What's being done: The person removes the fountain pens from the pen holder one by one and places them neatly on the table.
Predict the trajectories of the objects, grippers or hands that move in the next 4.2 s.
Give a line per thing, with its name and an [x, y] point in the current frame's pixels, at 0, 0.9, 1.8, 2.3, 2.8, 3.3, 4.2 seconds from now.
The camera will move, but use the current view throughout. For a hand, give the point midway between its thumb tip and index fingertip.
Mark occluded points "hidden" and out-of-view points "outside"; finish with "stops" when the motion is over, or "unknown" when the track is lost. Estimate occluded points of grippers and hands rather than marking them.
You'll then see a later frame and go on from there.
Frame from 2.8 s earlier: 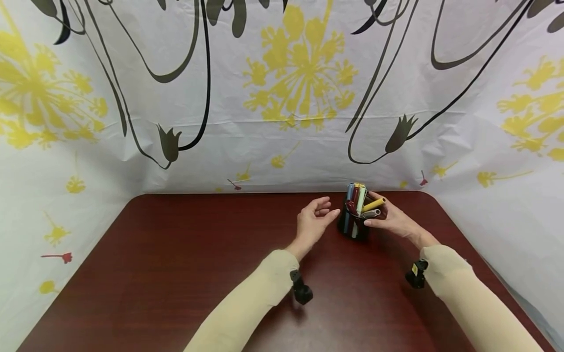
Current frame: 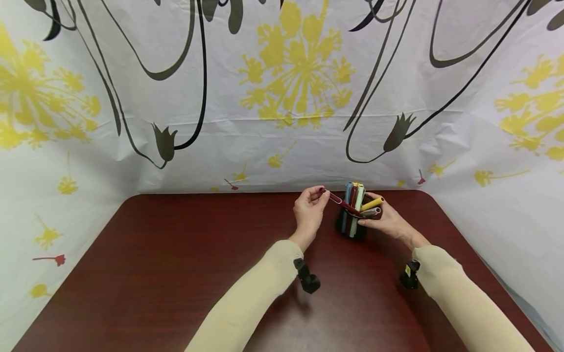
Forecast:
red fountain pen: [342, 203] [296, 192] [292, 202] stops
left hand: [331, 189] [283, 189] [281, 197] [283, 198] stops

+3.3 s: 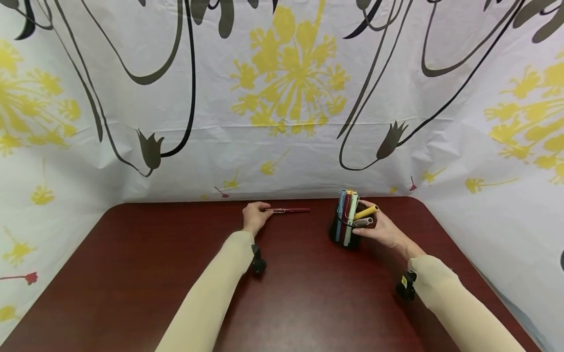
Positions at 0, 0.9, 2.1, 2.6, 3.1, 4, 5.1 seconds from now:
left hand: [277, 209] [278, 208] [278, 206] [302, 206] [342, 211] [373, 217] [377, 221]

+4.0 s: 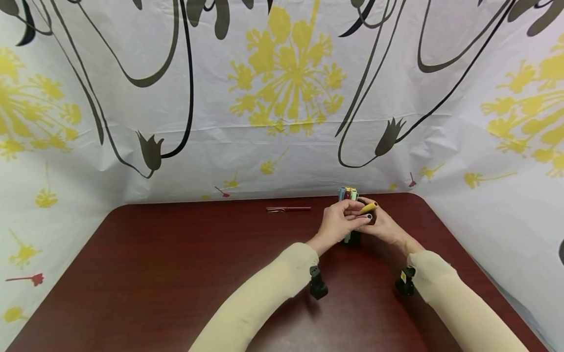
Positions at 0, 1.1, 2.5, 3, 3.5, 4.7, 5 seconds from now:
pale pink fountain pen: [362, 218] [363, 218] [354, 211] [349, 211] [341, 209] [303, 202] [293, 206]
left hand: [372, 213] [376, 217] [365, 207] [352, 199] [336, 195] [284, 196] [276, 200]

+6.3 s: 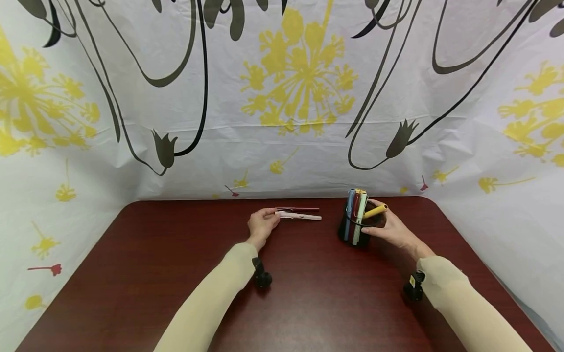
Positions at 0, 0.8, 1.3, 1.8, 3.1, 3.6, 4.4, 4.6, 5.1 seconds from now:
left hand: [284, 212] [283, 215] [284, 215] [284, 214] [284, 208] [328, 204] [360, 197] [362, 196] [366, 196]

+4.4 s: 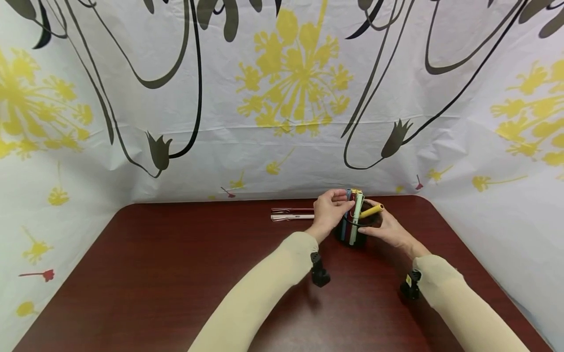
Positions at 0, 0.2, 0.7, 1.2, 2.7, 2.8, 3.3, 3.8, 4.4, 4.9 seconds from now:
red fountain pen: [350, 214] [350, 214] [351, 213] [351, 213] [323, 196] [315, 195] [297, 214] [295, 223] stops
left hand: [356, 197] [358, 196] [361, 196] [363, 196] [305, 185] [297, 188] [280, 211] [283, 220] [283, 225] [283, 226]

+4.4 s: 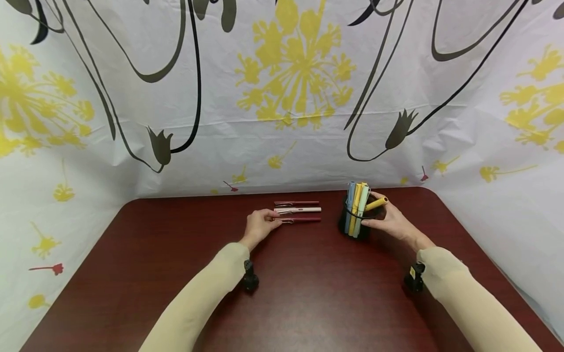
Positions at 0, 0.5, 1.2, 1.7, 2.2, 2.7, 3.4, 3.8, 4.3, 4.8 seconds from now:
red fountain pen: [298, 220] [298, 219] [298, 220] [299, 219] [299, 220] [285, 220] stops
left hand: [286, 219] [286, 220] [287, 219] [287, 219] [287, 219] [288, 219] [328, 195] [350, 186] [358, 184] [361, 184]

